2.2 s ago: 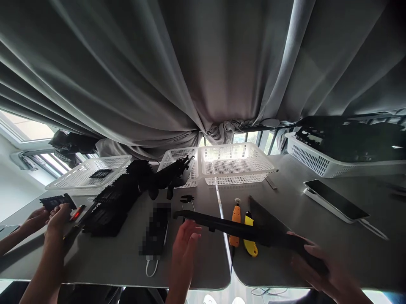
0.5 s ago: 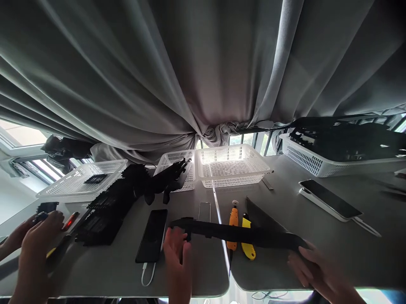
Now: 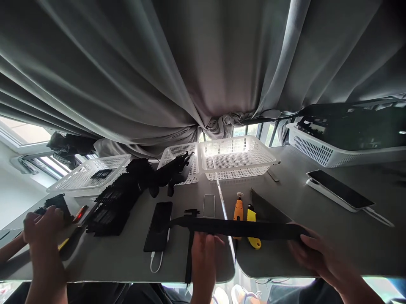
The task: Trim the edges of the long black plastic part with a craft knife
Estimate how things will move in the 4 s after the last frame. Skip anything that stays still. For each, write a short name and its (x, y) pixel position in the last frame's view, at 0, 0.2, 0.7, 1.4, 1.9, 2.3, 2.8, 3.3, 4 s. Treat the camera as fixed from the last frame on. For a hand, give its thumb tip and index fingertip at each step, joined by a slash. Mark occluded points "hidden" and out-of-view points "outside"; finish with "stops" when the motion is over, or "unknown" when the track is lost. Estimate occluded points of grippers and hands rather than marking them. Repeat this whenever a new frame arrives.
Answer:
long black plastic part: (240, 228) (241, 228) (239, 229) (239, 232) (229, 231) (228, 224) (220, 227) (221, 225) (208, 234)
left hand: (207, 232)/(213, 234) (211, 232)/(216, 234) (210, 233)/(213, 234) (210, 233)/(210, 235) (206, 232)/(201, 225) (214, 233)/(216, 232) (216, 233)/(222, 243) (216, 234)/(221, 237) (218, 239)/(214, 231)
right hand: (298, 234)/(289, 231) (293, 230)/(286, 223) (290, 233)/(285, 219) (288, 237)/(281, 221) (275, 237)/(270, 227) (268, 235)/(263, 223) (268, 236)/(264, 219) (269, 243)/(264, 226) (262, 248)/(251, 228)

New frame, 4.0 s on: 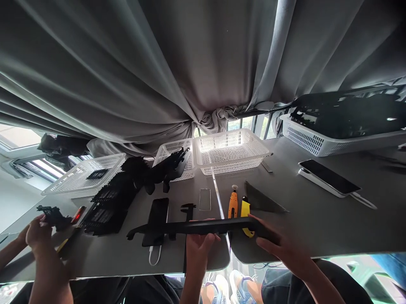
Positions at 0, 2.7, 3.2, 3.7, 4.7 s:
long black plastic part: (203, 226) (190, 247) (202, 247) (214, 247) (214, 205)
black caliper: (188, 218) hidden (249, 292) (255, 215) (229, 175)
left hand: (212, 231)/(209, 223) (190, 257)/(203, 257) unknown

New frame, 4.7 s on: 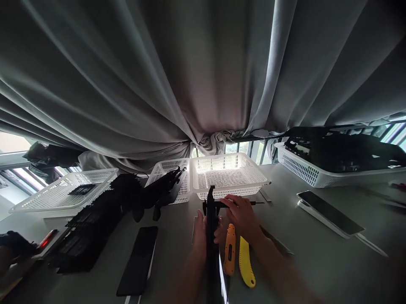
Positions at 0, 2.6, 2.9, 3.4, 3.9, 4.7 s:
long black plastic part: (211, 241) (211, 262) stops
black caliper: (228, 203) (230, 205) (231, 237) (230, 234) (227, 235) (227, 233)
left hand: (200, 207)/(220, 221) (199, 208)/(213, 211) (203, 209)/(210, 209) stops
right hand: (230, 208)/(219, 201) (228, 209)/(226, 199) (232, 237)/(227, 230) (231, 238)/(225, 226) (227, 241)/(221, 227) (227, 239)/(223, 224)

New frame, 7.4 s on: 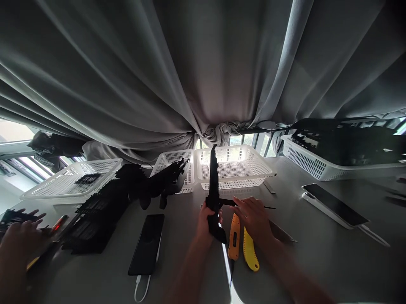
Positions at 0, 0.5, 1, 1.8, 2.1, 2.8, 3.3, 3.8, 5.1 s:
long black plastic part: (214, 190) (220, 184) stops
black caliper: (233, 203) (239, 197) (241, 197) (242, 200) (239, 199) (238, 198) stops
left hand: (216, 212)/(215, 204) (226, 215)/(226, 204) (219, 204)/(226, 205) (222, 205)/(228, 209) (220, 203)/(226, 208) (218, 203)/(226, 209) (219, 204)/(226, 210) stops
right hand: (233, 207)/(229, 199) (238, 200)/(236, 192) (239, 201)/(237, 194) (243, 201)/(241, 197) (239, 203)/(237, 196) (239, 203)/(236, 194) (239, 201)/(235, 192) stops

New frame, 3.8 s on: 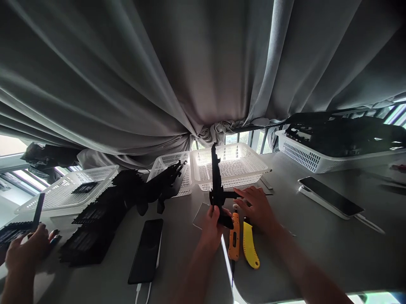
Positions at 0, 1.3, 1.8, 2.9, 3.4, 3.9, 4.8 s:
long black plastic part: (217, 184) (217, 184) (215, 213) (218, 216) (218, 216) (217, 217) (219, 240)
left hand: (217, 204)/(225, 211) (219, 205)/(223, 210) (224, 212)/(226, 208) stops

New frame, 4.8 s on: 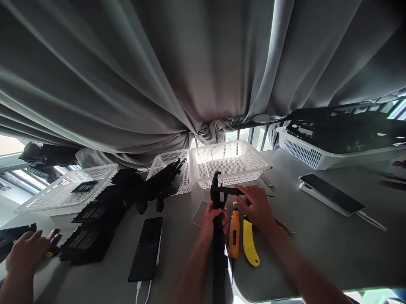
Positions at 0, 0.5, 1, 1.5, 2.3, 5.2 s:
black caliper: (236, 192) (235, 193) (236, 192) (236, 192) (236, 192) (223, 206)
left hand: (222, 209)/(220, 208) (223, 211)/(223, 211) (223, 210)/(225, 210) (223, 209)/(224, 210) (224, 210)/(225, 211) (201, 198)/(205, 194)
right hand: (237, 196)/(234, 187) (236, 197)/(231, 186) (235, 197)/(231, 186) (236, 197)/(232, 186) (235, 196)/(231, 186) (226, 210)/(219, 198)

